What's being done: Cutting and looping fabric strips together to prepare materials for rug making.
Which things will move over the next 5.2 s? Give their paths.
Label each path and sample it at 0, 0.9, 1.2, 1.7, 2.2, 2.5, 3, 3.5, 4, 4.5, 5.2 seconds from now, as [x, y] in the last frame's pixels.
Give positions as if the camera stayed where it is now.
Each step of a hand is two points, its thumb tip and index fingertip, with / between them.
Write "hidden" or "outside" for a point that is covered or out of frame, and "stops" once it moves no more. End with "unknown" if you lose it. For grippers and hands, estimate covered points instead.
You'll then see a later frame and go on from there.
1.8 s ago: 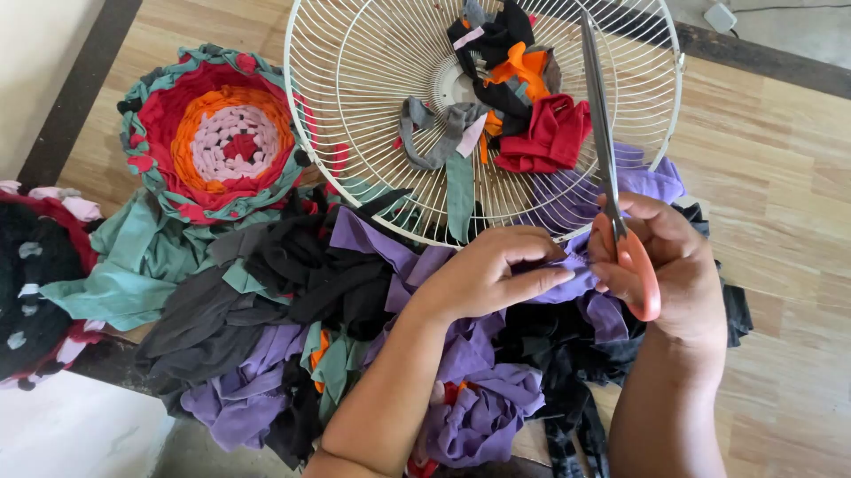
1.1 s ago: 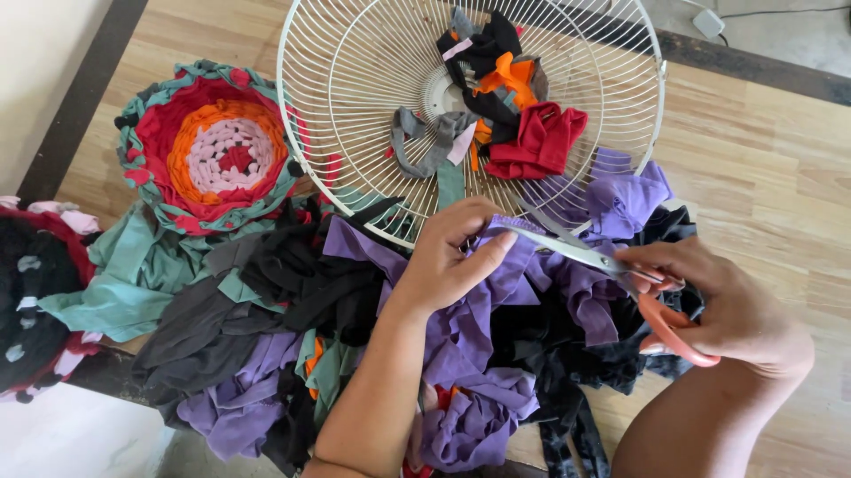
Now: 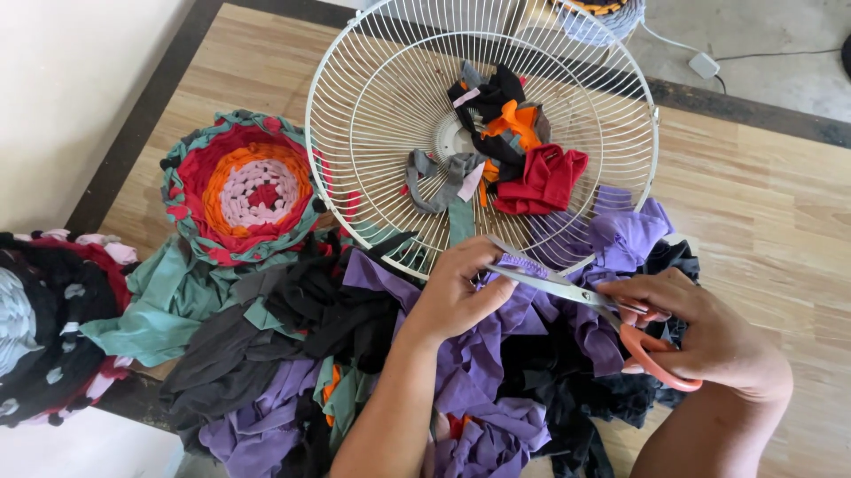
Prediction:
orange-handled scissors: [593, 299] [595, 299] [592, 298] [583, 296] [590, 300] [578, 295] [579, 289] [597, 213] [589, 219] [586, 241] [586, 239]
purple fabric strip: [512, 303] [512, 300] [511, 300] [510, 300] [509, 304] [510, 305] [509, 301] [510, 299] [513, 292] [525, 296] [544, 299]
left hand: [513, 285]/[516, 275] [510, 276]/[511, 273] [505, 274]/[507, 271] [504, 281]/[504, 269] [505, 281]/[503, 277] [505, 284]/[511, 278] [504, 278]/[509, 269] [511, 274]/[512, 262] [510, 267]/[513, 256] [522, 277]/[528, 264] [528, 282]/[535, 261]
right hand: [626, 375]/[601, 284] [635, 347]/[605, 293] [622, 367]/[601, 291] [619, 372]/[594, 290] [621, 362]/[598, 294] [607, 356]/[593, 288] [615, 323]/[593, 284] [605, 256]/[626, 220] [598, 253]/[616, 224] [601, 253]/[609, 232] [592, 289]/[589, 274]

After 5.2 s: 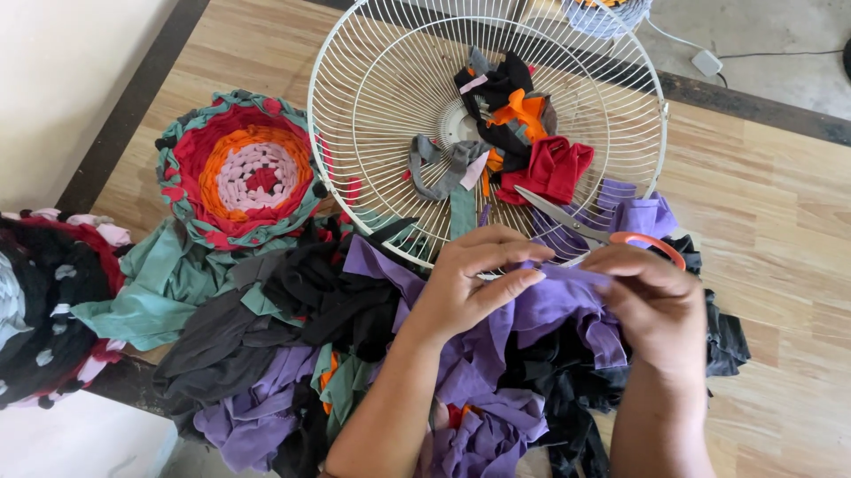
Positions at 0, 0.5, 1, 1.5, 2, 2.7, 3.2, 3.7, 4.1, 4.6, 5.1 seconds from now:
purple fabric strip: [552, 295] [581, 286] [552, 289] [549, 290] [543, 299] stops
left hand: [536, 277]/[545, 256] [558, 288]/[556, 249] [547, 271]/[539, 260] [548, 266]/[539, 254] [557, 277]/[544, 255] [550, 267]/[544, 258] [561, 281]/[556, 266] [562, 287]/[558, 272] [553, 276]/[551, 259] [552, 270]/[542, 258] [552, 264]/[548, 252]
right hand: [600, 287]/[598, 271] [642, 268]/[639, 251] [574, 267]/[589, 259] [561, 271]/[577, 262] [574, 272]/[567, 254] [557, 281]/[556, 264] [575, 271]/[580, 260] [579, 273]/[582, 262] [575, 273]/[579, 257] [574, 271]/[582, 256] [564, 273]/[577, 264]

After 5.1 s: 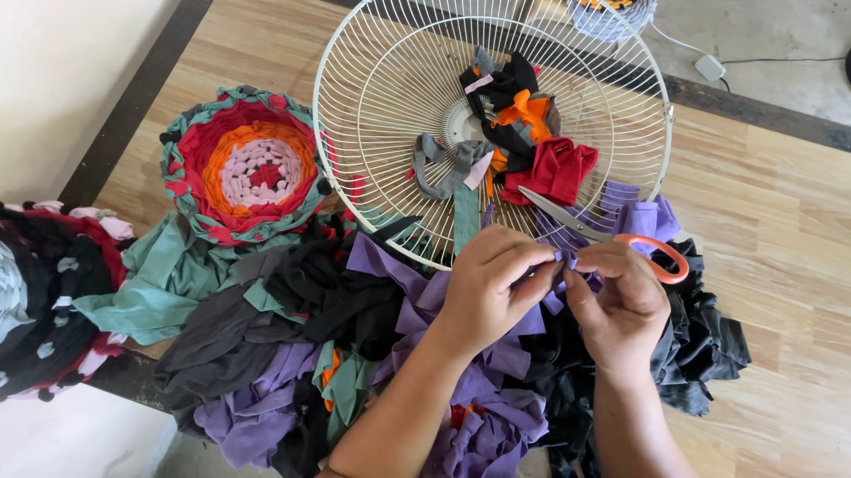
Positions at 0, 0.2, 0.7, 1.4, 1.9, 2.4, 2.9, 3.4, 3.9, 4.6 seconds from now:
orange-handled scissors: [601, 236] [601, 236] [601, 236] [598, 238] [603, 246] [572, 253] [539, 252] [539, 252] [539, 251] [601, 235]
purple fabric strip: [543, 303] [541, 303] [539, 307] [524, 299] [505, 290] [490, 278] [490, 285] [492, 284] [492, 285] [530, 296]
left hand: [555, 266]/[552, 254] [557, 267]/[553, 255] [558, 271]/[551, 251] [538, 254]/[540, 243] [513, 235]/[512, 223] [483, 222]/[485, 215] [485, 222]/[486, 217] [484, 221]/[485, 216] [485, 221]/[485, 218] [548, 265]/[543, 252]
right hand: [566, 276]/[580, 267] [566, 273]/[579, 267] [578, 277]/[571, 262] [623, 254]/[623, 230] [614, 289]/[625, 238] [570, 325]/[580, 243] [545, 318]/[553, 243] [551, 305]/[554, 243] [543, 311]/[556, 248] [642, 263]/[652, 255]

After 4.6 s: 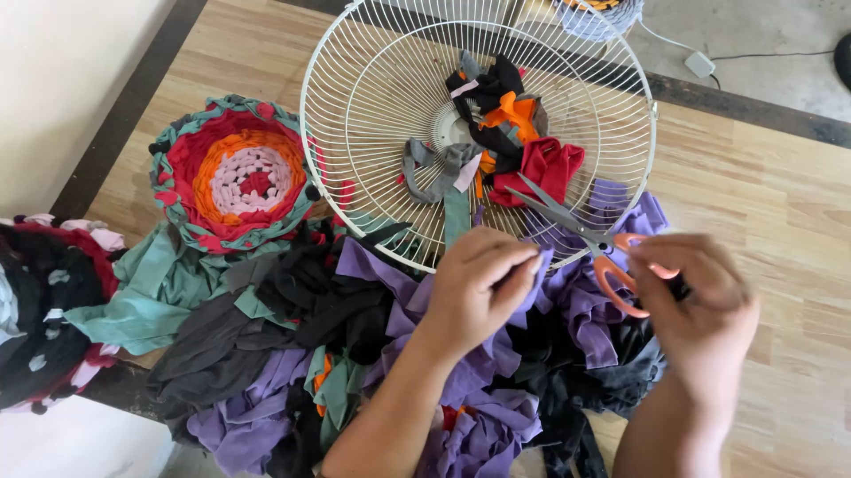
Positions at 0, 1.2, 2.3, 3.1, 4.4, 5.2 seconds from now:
purple fabric strip: [521, 295] [538, 308] [540, 286] [548, 295] [554, 284] [496, 298]
left hand: [539, 263]/[533, 251] [550, 293]/[557, 254] [560, 293]/[546, 259] [556, 288]/[551, 277] [550, 278]/[547, 258] [510, 252]/[509, 241]
right hand: [632, 259]/[641, 251] [575, 262]/[579, 254] [586, 279]/[585, 262] [599, 282]/[582, 275] [564, 285]/[574, 276] [599, 268]/[602, 235]

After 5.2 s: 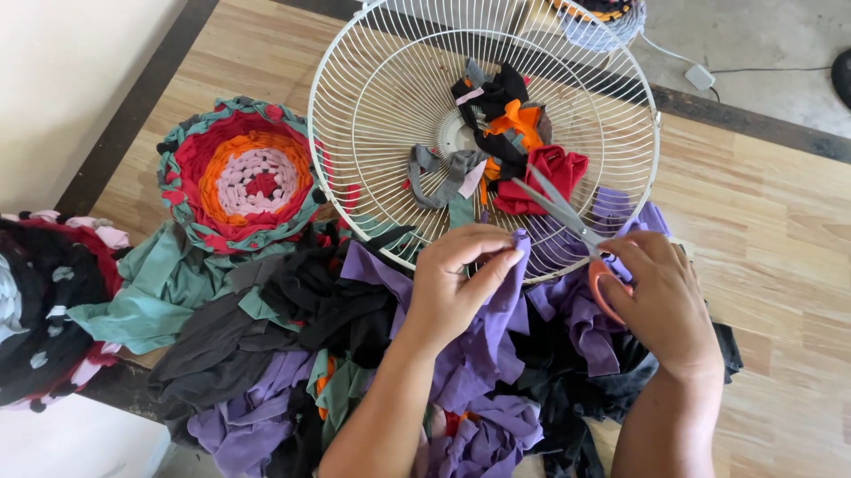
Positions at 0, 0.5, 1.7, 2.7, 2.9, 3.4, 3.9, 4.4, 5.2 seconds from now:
orange-handled scissors: [592, 242] [605, 242] [532, 267] [533, 269] [533, 268] [607, 232] [579, 229] stops
purple fabric strip: [499, 303] [485, 296] [476, 305] [478, 306] [478, 306] [483, 304] [540, 297] [552, 292] [545, 297]
left hand: [514, 258]/[513, 247] [493, 247]/[496, 238] [470, 237]/[475, 229] [480, 239]/[487, 232] [480, 239]/[485, 230] [495, 249]/[495, 246] [539, 274]/[537, 257] [551, 295]/[553, 273] [547, 288]/[545, 276]
right hand: [600, 275]/[603, 243] [609, 278]/[622, 243] [531, 333]/[549, 256] [530, 330]/[550, 260] [535, 321]/[552, 259] [618, 279]/[636, 233] [556, 286]/[572, 271] [574, 283]/[573, 266] [560, 296]/[560, 279]

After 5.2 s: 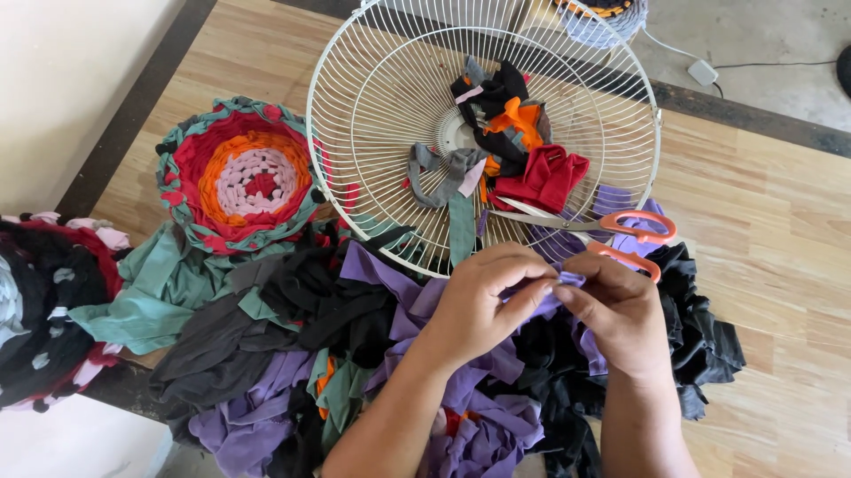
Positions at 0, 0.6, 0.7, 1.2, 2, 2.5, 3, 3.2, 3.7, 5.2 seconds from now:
purple fabric strip: [548, 295] [538, 307] [535, 311] [486, 329] [521, 328] [519, 334] stops
left hand: [550, 287]/[548, 274] [540, 278]/[547, 254] [537, 276]/[539, 230] [357, 276]/[340, 269] [551, 280]/[546, 268] [557, 277]/[553, 266] [547, 282]/[545, 242] [546, 280]/[541, 268] [537, 276]/[534, 263] [537, 314]/[542, 303]
right hand: [562, 294]/[563, 277] [596, 264]/[597, 254] [593, 262]/[596, 250] [625, 246]/[629, 239] [585, 271]/[579, 255] [579, 271]/[577, 257] [571, 277]/[565, 263] [569, 280]/[562, 266] [552, 291]/[560, 285] [603, 277]/[585, 273]

